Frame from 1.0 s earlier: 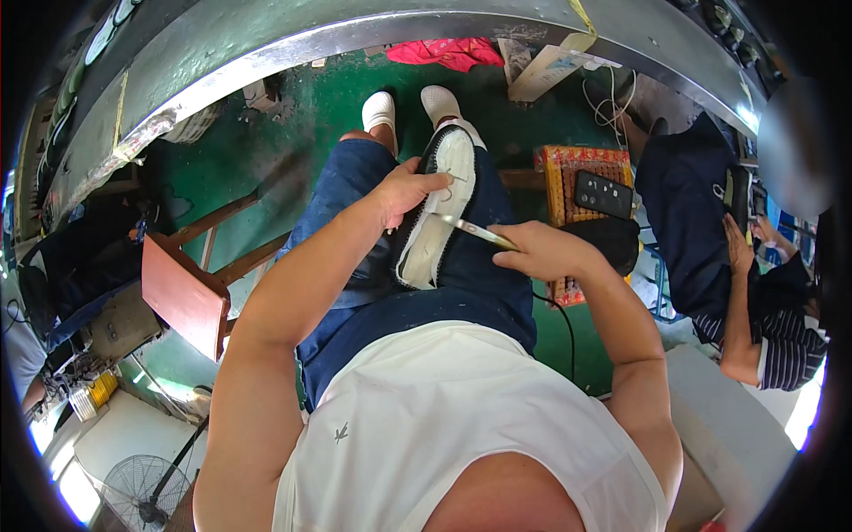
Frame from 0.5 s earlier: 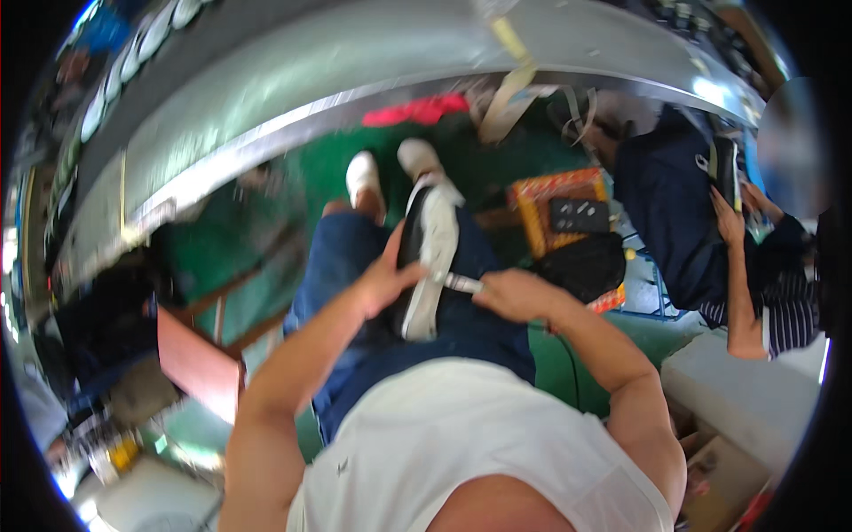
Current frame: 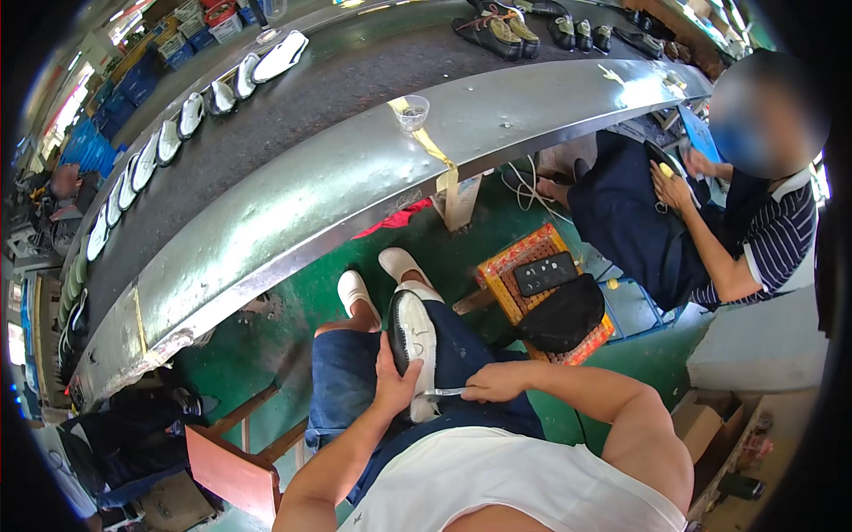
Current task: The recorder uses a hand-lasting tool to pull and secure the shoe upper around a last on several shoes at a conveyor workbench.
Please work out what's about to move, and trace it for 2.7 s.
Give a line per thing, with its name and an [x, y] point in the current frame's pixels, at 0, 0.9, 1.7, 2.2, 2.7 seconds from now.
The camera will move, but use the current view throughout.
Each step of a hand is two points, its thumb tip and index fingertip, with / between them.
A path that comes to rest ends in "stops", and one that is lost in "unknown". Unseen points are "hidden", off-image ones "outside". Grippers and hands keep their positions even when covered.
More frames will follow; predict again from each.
black shoe with white insole on a last: [414, 352] [415, 349] [220, 156] [223, 178] [223, 178]
metal lasting pliers: [453, 392] [433, 302] [366, 177] [365, 183] [363, 187]
left hand: [417, 366]/[383, 338] [387, 336]/[386, 340] [228, 149]/[220, 134] [166, 154]/[152, 173] [170, 161]/[174, 169]
right hand: [463, 398]/[480, 398] [455, 321]/[460, 312] [379, 187]/[379, 160] [381, 193]/[377, 163] [375, 198]/[371, 167]

